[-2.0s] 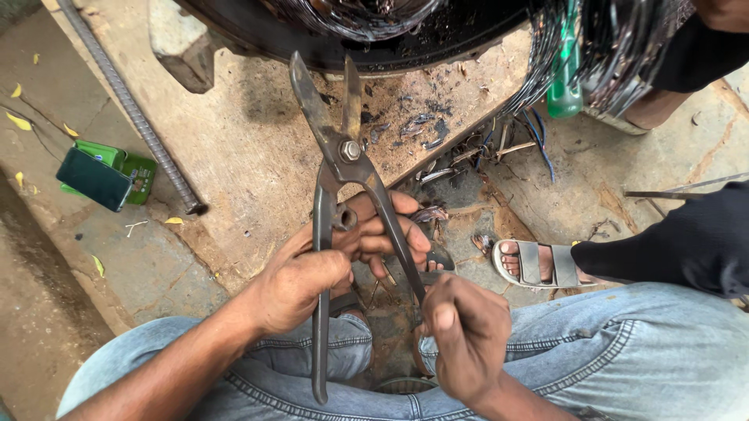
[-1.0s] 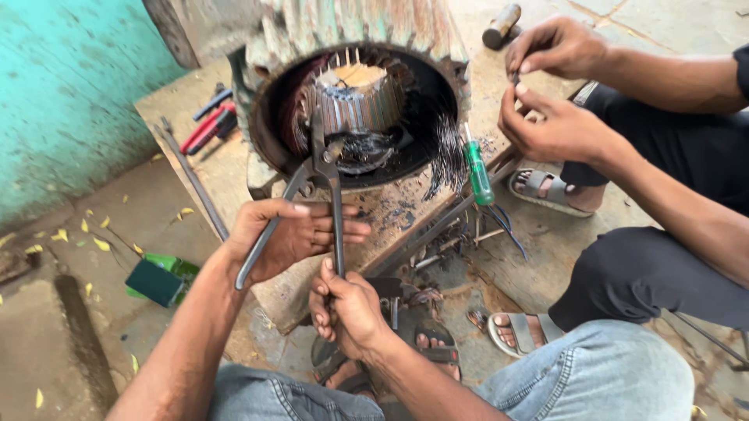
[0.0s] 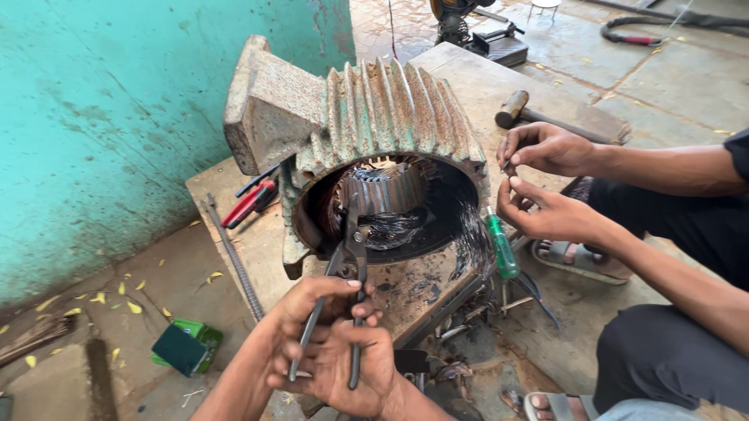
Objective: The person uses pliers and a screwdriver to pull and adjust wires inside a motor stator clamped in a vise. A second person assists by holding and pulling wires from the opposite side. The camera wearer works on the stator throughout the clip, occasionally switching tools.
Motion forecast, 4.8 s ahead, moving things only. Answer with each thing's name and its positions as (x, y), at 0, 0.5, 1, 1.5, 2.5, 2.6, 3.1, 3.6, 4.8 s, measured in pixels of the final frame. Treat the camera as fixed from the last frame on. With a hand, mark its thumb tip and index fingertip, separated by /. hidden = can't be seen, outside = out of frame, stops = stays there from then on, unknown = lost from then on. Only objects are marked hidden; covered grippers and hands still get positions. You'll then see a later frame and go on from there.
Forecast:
dark steel tin snips: (352, 260) (354, 269) (355, 273) (366, 267) (336, 296) (331, 301) (305, 350) (323, 352) (391, 348)
left hand: (339, 294)/(382, 323) (366, 299)/(381, 327) (368, 286)/(371, 306) (387, 287)/(394, 313) (345, 305)/(337, 318) (339, 310)/(334, 331) (310, 358)/(314, 377) (326, 366)/(330, 385) (418, 379)/(412, 387)
right hand: (380, 295)/(355, 292) (361, 325)/(347, 346) (341, 358)/(321, 354) (375, 331)/(342, 344) (350, 332)/(361, 317) (368, 274)/(371, 254) (376, 250)/(379, 243) (459, 318)/(438, 285) outside/(411, 418)

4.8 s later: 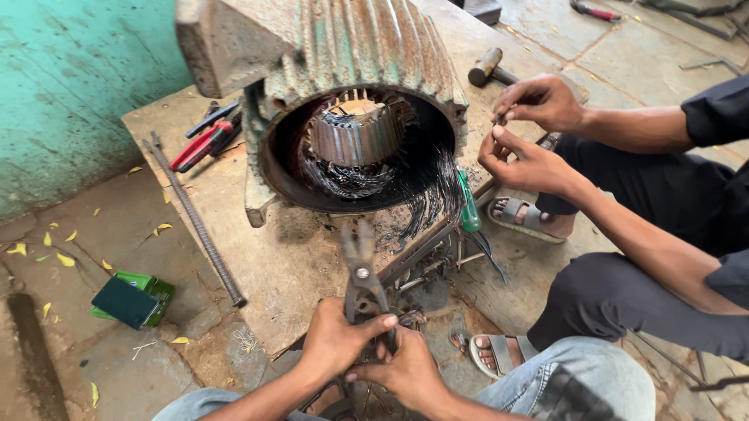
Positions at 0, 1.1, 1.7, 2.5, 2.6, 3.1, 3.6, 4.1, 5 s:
dark steel tin snips: (364, 295) (369, 325) (372, 326) (381, 315) (378, 317) (377, 321) (368, 327) (341, 239) (347, 216)
left hand: (391, 321)/(383, 329) (381, 215)/(375, 188) (371, 199)/(370, 188) (367, 181)/(368, 165) (369, 178)/(366, 159) (373, 165)/(353, 134) (342, 178)/(277, 129) (333, 234)/(334, 231) (342, 221)/(373, 240)
right hand: (356, 374)/(379, 357) (400, 391)/(409, 374) (511, 137)/(504, 139) (417, 328)/(416, 325) (415, 337)/(414, 334) (392, 381)/(394, 375) (397, 390)/(400, 380) (360, 359)/(366, 328) (366, 308)/(367, 280)

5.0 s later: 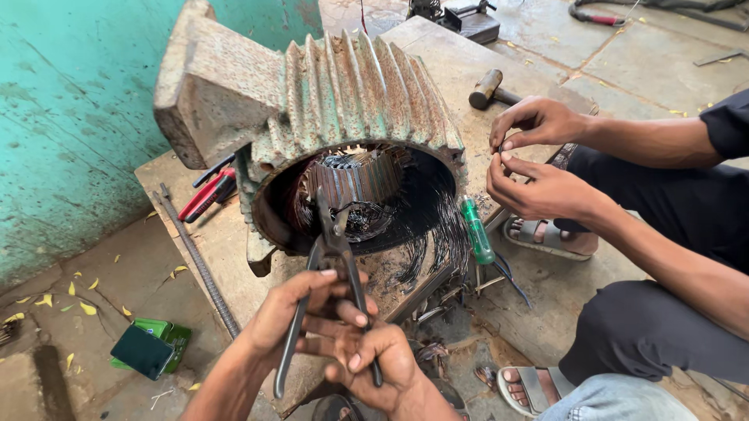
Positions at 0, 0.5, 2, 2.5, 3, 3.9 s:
dark steel tin snips: (334, 260) (339, 254) (208, 291) (246, 269) (235, 267) (244, 245)
left hand: (327, 268)/(364, 282) (346, 269)/(370, 284) (216, 324)/(236, 329) (254, 264)/(238, 286) (255, 284)/(229, 292) (226, 249)/(237, 232)
right hand: (358, 361)/(357, 329) (361, 333)/(313, 311) (403, 307)/(409, 276) (420, 305)/(412, 275) (439, 304)/(414, 268) (438, 284)/(411, 268)

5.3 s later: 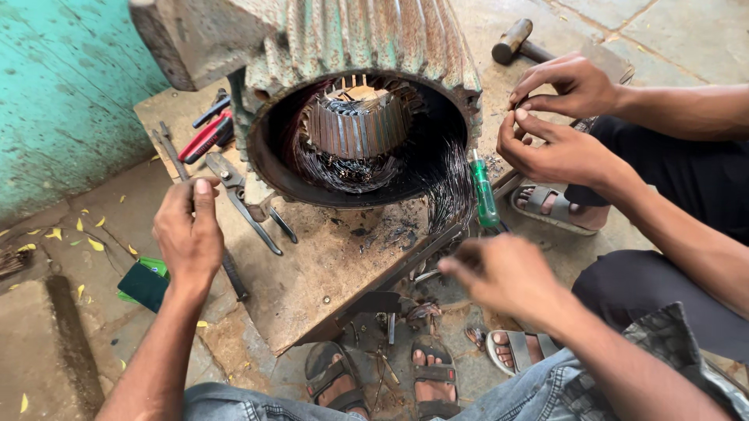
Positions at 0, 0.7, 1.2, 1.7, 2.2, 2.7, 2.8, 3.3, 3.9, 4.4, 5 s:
long green-handled screwdriver: (475, 158) (463, 157) (462, 197) (492, 270) (435, 293) (418, 287) (460, 283) (442, 297) (424, 319) (418, 293) (416, 302)
left hand: (207, 182)/(214, 180) (232, 186)/(224, 160) (226, 182)/(212, 156) (230, 178)/(204, 157) (226, 181)/(199, 158) (221, 184)/(202, 161) (221, 185)/(201, 161) (222, 187)/(205, 164) (223, 189)/(207, 168) (224, 185)/(209, 164) (229, 184)/(212, 163)
right hand: (445, 261)/(459, 254) (467, 203)/(468, 220) (445, 284)/(441, 300) (441, 363)/(454, 339) (485, 388)/(502, 336) (521, 396)/(524, 343) (525, 391)/(532, 339) (509, 393)/(510, 348) (482, 394)/(489, 360) (481, 400)/(488, 365) (486, 398)/(491, 363)

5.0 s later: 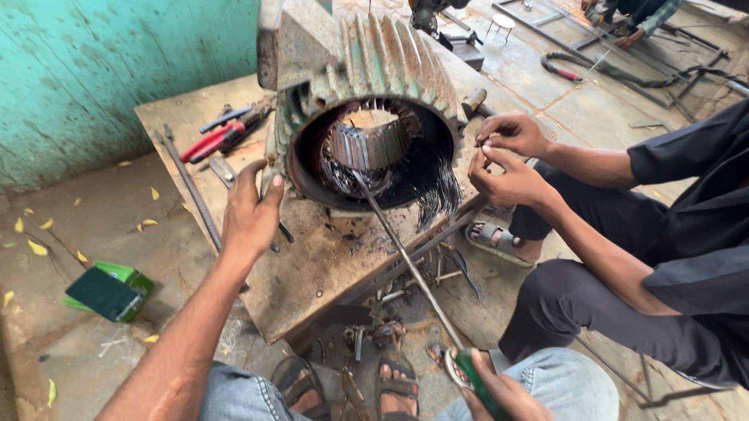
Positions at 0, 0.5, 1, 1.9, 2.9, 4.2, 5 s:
long green-handled screwdriver: (427, 290) (454, 301) (452, 285) (420, 297) (516, 225) (513, 279) (525, 222)
left hand: (278, 181)/(260, 163) (278, 183)/(260, 165) (279, 182)/(263, 161) (283, 187)/(265, 165) (321, 210)/(316, 186) (497, 283)/(489, 266) (509, 230)/(482, 219)
right hand: (475, 386)/(480, 351) (487, 387)/(498, 359) (471, 392)/(481, 358) (475, 371)/(484, 348) (600, 257)/(569, 245) (621, 364)/(593, 314) (659, 278)/(655, 240)

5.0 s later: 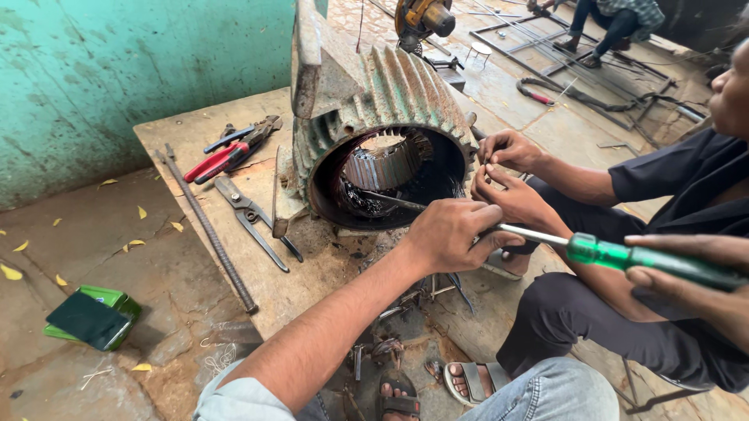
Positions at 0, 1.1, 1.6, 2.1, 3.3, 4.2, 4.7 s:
long green-handled screwdriver: (527, 233) (463, 336) (398, 331) (383, 329) (388, 308) (398, 301) (390, 292)
rusty finned motor stator with windings: (383, 131) (383, 131) (383, 131) (383, 131) (400, 128) (380, 128) (381, 133)
left hand: (518, 240)/(490, 230) (476, 350)/(437, 336) (434, 391)/(411, 356) (428, 328)/(403, 323) (322, 67)/(318, 53) (322, 68)/(295, 55) (304, 80)/(272, 64)
right hand: (647, 282)/(640, 248) (600, 394)/(582, 355) outside/(420, 405) (375, 406)/(390, 385) (388, 384)/(391, 371) (390, 375)/(401, 365) (385, 355)/(386, 355)

